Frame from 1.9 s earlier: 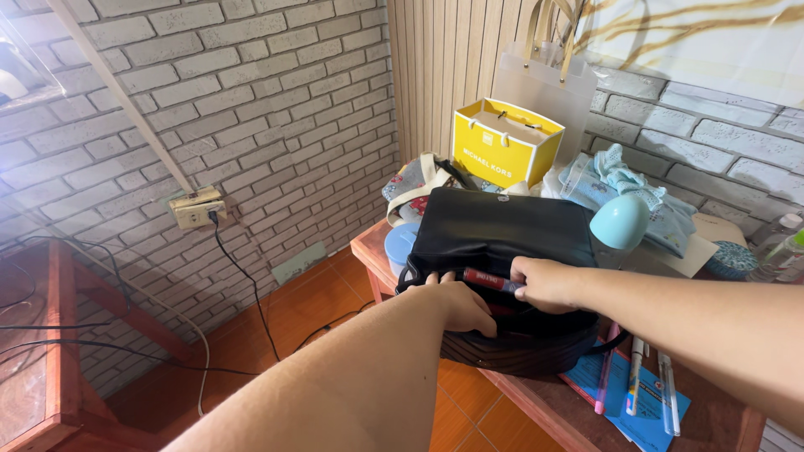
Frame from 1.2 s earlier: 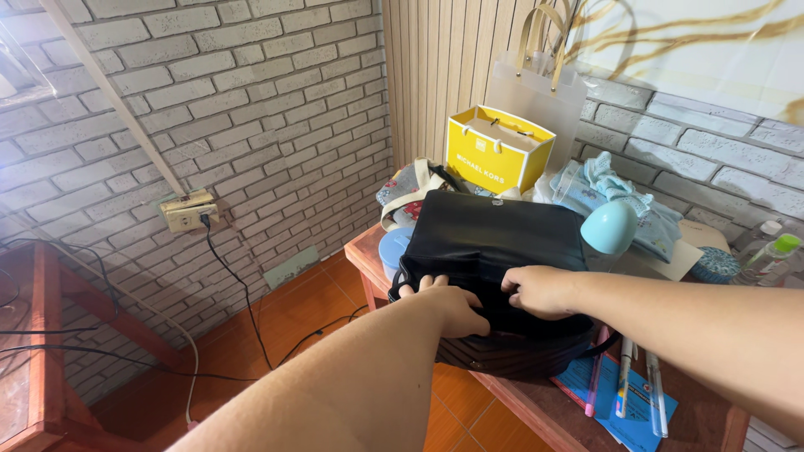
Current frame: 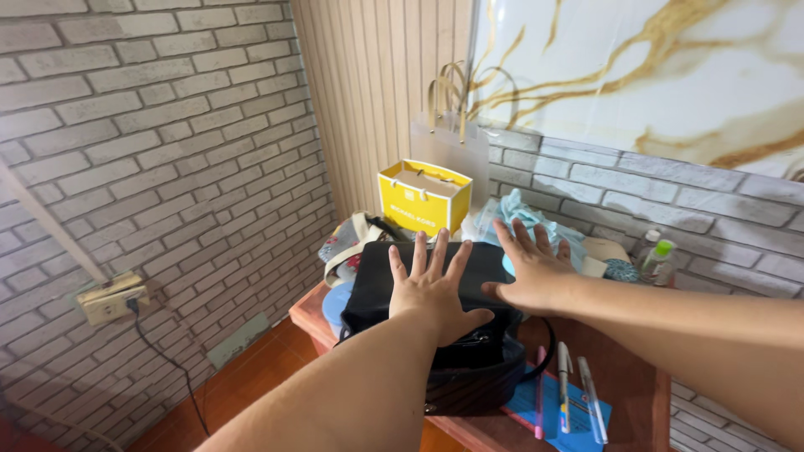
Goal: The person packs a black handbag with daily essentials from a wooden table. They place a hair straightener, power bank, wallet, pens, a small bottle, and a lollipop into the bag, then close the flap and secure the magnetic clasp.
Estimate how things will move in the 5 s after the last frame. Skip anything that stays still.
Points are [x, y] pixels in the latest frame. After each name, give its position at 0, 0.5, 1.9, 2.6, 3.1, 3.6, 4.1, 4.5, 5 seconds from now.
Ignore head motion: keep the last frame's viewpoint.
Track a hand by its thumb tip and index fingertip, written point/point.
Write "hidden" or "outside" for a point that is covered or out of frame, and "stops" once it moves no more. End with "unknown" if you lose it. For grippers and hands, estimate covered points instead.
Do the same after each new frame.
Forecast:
small alcohol bottle with green cap: [656, 264] [656, 264] [656, 264] [659, 255] [640, 247] [551, 268] [474, 292] [453, 304] [464, 320]
left hand: [491, 321]/[464, 239] [585, 306]/[563, 231] [670, 296]/[622, 250] [675, 284]/[631, 231] [658, 278]/[625, 214] [552, 299]/[535, 231] [480, 301]/[465, 269] [461, 320]/[429, 306] [471, 376]/[436, 324]
right hand: [483, 291]/[497, 218] [568, 278]/[578, 216] [654, 264]/[644, 238] [680, 244]/[667, 232] [651, 234]/[651, 224] [547, 254]/[554, 241] [468, 273]/[477, 258] [451, 282]/[467, 270] [470, 287]/[484, 286]

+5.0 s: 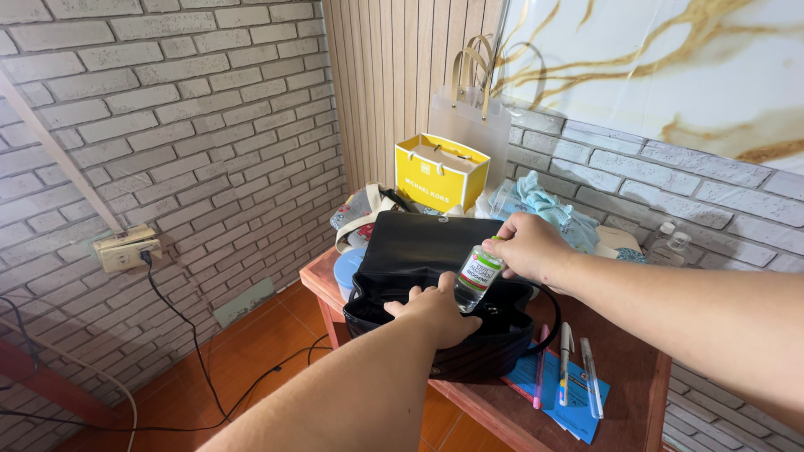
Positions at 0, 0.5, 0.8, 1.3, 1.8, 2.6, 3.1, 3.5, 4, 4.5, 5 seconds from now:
small alcohol bottle with green cap: [477, 275] [477, 279] [479, 274] [475, 284] [481, 307] [491, 320] [497, 318] stops
left hand: [479, 328]/[447, 279] [485, 365]/[439, 295] [457, 363]/[438, 312] [441, 348]/[458, 331] [441, 346]/[456, 328] [444, 354]/[454, 338] [452, 328]/[423, 313] [478, 263]/[452, 211] [548, 262]/[522, 202] [670, 242]/[639, 188] [718, 237]/[686, 194]
right hand: [485, 244]/[500, 246] [489, 243]/[503, 248] [491, 243]/[505, 241] [473, 263]/[483, 252] [476, 308]/[483, 295] [498, 319]/[528, 320] [504, 282]/[517, 260] [489, 252]/[505, 188] [542, 254]/[556, 193] [650, 237]/[666, 185] [699, 241]/[706, 199]

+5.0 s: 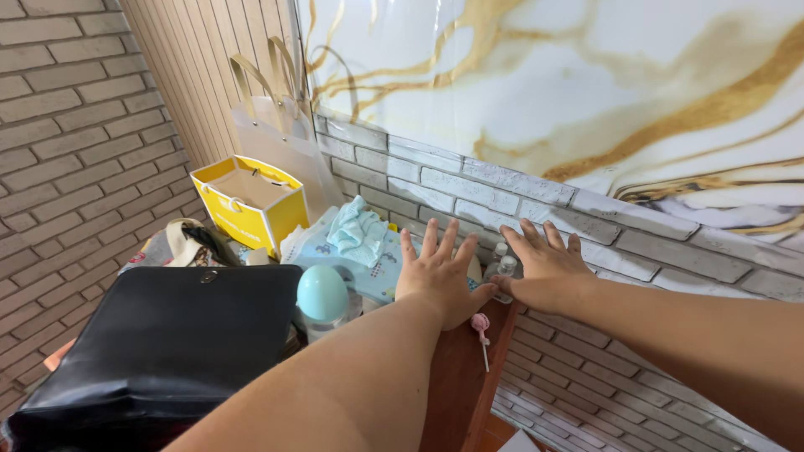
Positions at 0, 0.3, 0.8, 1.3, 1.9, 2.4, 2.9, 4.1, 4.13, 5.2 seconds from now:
clear square bottle: [502, 276] [502, 276] [502, 276] [496, 279] [500, 276] [413, 245] [195, 334] [134, 447] [133, 447] [103, 448]
left hand: [495, 289]/[471, 232] [497, 286]/[473, 240] [489, 304]/[467, 263] [486, 311]/[463, 270] [483, 300]/[458, 252] [407, 293]/[376, 228] [167, 411]/[130, 317] outside outside outside
right hand: [494, 283]/[506, 228] [498, 282]/[509, 236] [497, 295]/[504, 255] [502, 280]/[505, 262] [510, 270]/[504, 256] [421, 237]/[421, 215] [193, 321]/[202, 282] [132, 448]/[140, 406] [133, 448]/[139, 405] [99, 448]/[101, 429]

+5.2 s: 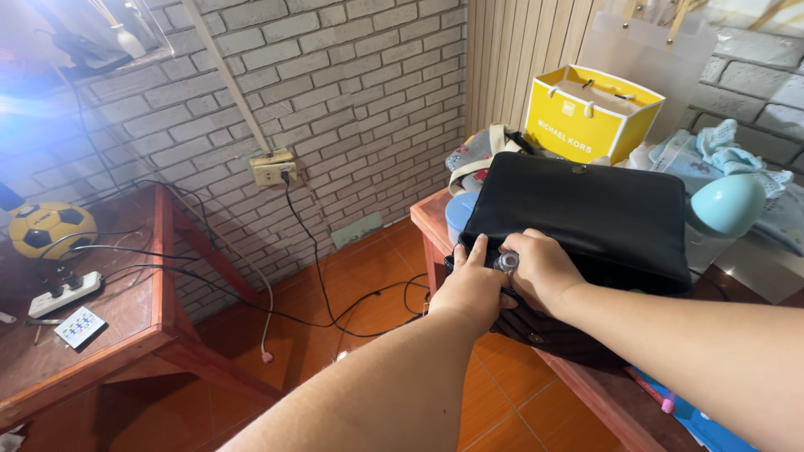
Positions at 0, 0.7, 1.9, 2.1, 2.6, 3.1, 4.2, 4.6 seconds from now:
black quilted handbag: [580, 251] [580, 251] [580, 251] [580, 251] [557, 264] [566, 269] [488, 275] [489, 289]
clear square bottle: [506, 265] [494, 285] hidden hidden hidden [448, 328] stops
left hand: [511, 307]/[516, 281] [507, 324]/[510, 299] [583, 310]/[552, 266] [577, 307]/[550, 253] [556, 297]/[538, 261] [481, 237]/[450, 239] [397, 286]/[395, 301] [393, 297]/[394, 316]
right hand: [508, 263]/[505, 251] [496, 282]/[508, 270] [607, 254]/[606, 260] [641, 249]/[669, 230] [635, 245]/[657, 256] [664, 255]/[680, 270] [560, 222]/[591, 236] [559, 229]/[556, 255]

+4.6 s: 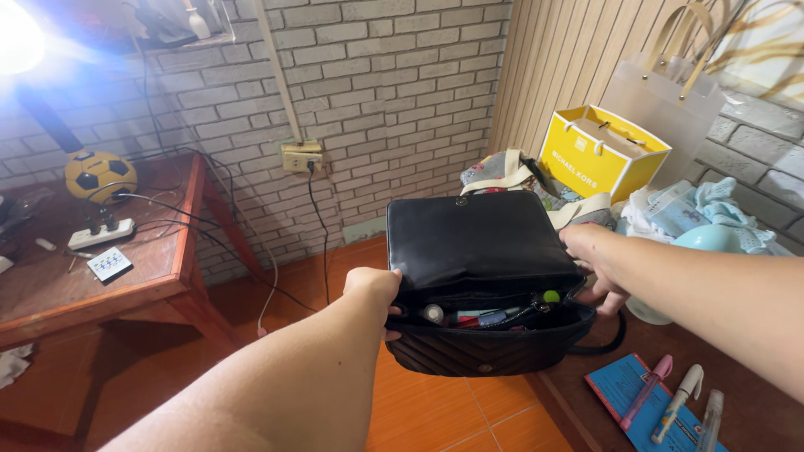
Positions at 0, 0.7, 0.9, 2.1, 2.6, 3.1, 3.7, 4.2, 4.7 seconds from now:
black quilted handbag: [484, 284] [490, 286] [490, 280] [483, 285] [507, 273] [547, 264] [552, 250] [554, 272] [564, 298]
beige wallet: hidden [579, 267] [576, 270] [588, 239] [636, 206] [718, 184] [796, 151] [715, 173] [692, 188]
left hand: [397, 273]/[395, 291] [398, 279]/[397, 290] [399, 269]/[396, 285] [407, 262]/[398, 280] [433, 248]/[436, 254] [462, 227]/[464, 232] [488, 213]/[478, 210] [508, 239]/[473, 208] [608, 140]/[564, 153]
right hand: [556, 241]/[551, 266] [562, 250]/[573, 254] [551, 255]/[559, 257] [579, 240]/[595, 234] [646, 194]/[672, 192] [725, 182]/[766, 178] outside [767, 152]/[794, 154] [764, 180]/[768, 186]

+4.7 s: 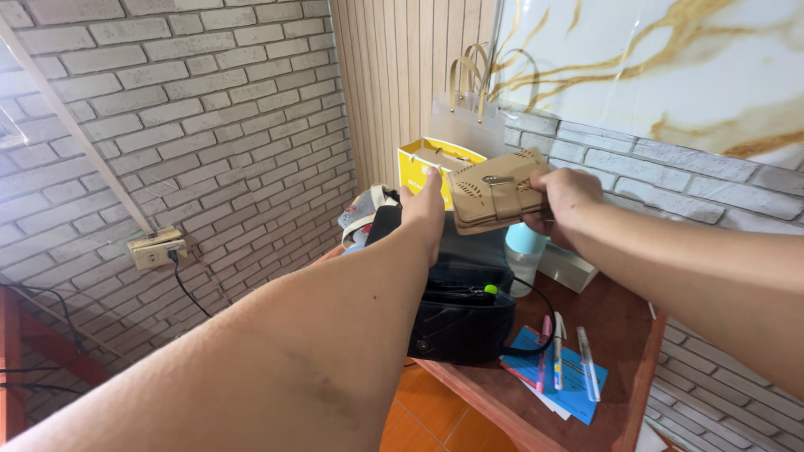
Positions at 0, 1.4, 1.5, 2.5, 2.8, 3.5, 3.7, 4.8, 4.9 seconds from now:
beige wallet: [499, 192] [425, 228] [427, 224] [414, 271] [418, 271] [403, 280] [398, 277] [423, 290] [423, 290]
left hand: [432, 173]/[410, 187] [423, 234]/[427, 241] [428, 256]/[428, 259] [382, 328]/[408, 298] [379, 330]/[408, 301] [382, 323]/[407, 298] [382, 321]/[408, 295] [415, 283]/[408, 241] [420, 274]/[411, 229]
right hand: [534, 177]/[539, 180] [446, 211]/[444, 219] [444, 211]/[451, 212] [434, 274]/[427, 246] [435, 279]/[422, 250] [437, 288]/[434, 271] [434, 288]/[432, 274] [480, 269]/[476, 240] [483, 260]/[480, 224]

